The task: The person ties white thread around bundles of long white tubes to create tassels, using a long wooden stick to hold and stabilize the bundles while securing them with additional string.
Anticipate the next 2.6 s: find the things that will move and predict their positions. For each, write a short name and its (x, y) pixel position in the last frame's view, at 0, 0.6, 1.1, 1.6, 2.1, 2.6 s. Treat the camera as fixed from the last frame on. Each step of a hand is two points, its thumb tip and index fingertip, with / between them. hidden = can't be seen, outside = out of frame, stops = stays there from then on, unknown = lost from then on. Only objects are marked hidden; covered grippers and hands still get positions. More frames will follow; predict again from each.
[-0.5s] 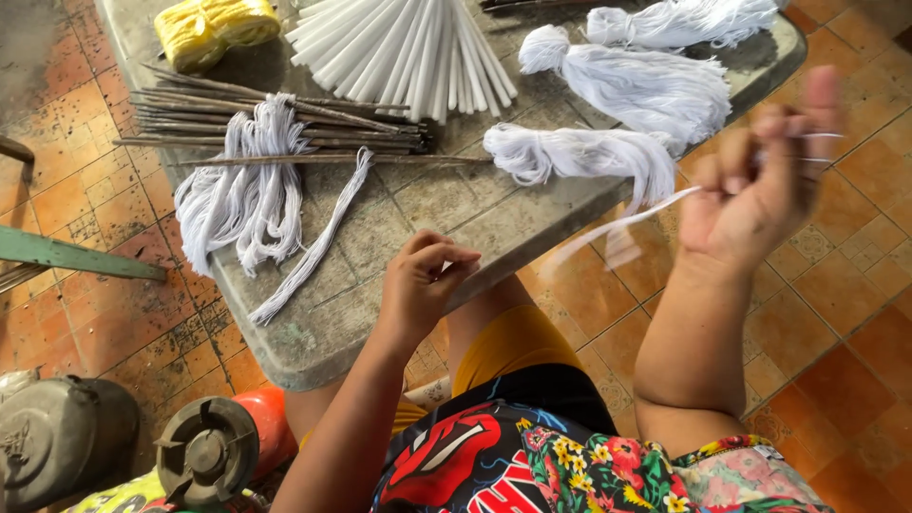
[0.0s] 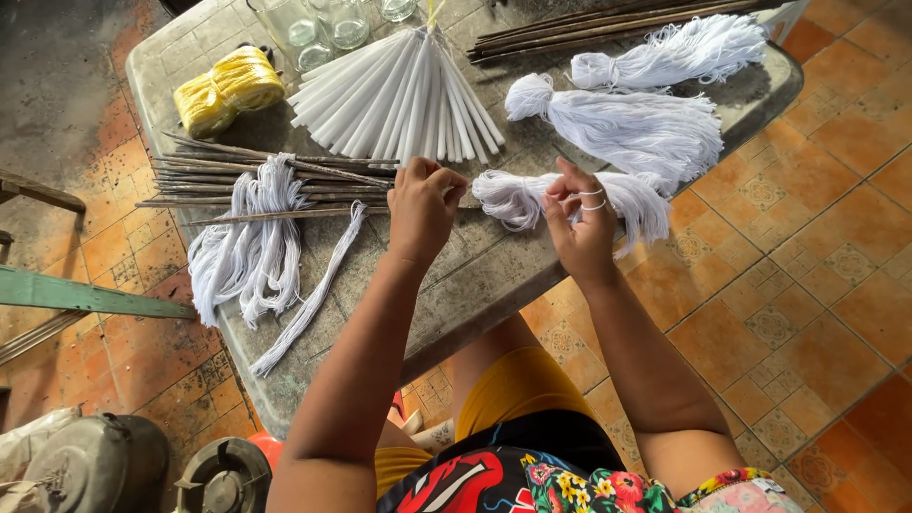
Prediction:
white thread skein with knotted end: (570, 195) (573, 196) (577, 193) (581, 188) (514, 233) (514, 233)
looped white thread strands: (591, 201) (588, 201) (574, 203) (496, 261) (404, 331) (399, 344)
single thin white thread: hidden hidden hidden (290, 237) (243, 400) (300, 365)
left hand: (461, 190)/(462, 187) (475, 187)/(477, 179) (478, 191)/(477, 185) (121, 289)/(115, 299) (340, 358)/(341, 355) (360, 402)/(364, 414)
right hand: (544, 195)/(560, 161) (541, 197)/(553, 163) (529, 200)/(535, 183) (527, 198)/(538, 170) (367, 366)/(352, 310) (402, 294)/(401, 302)

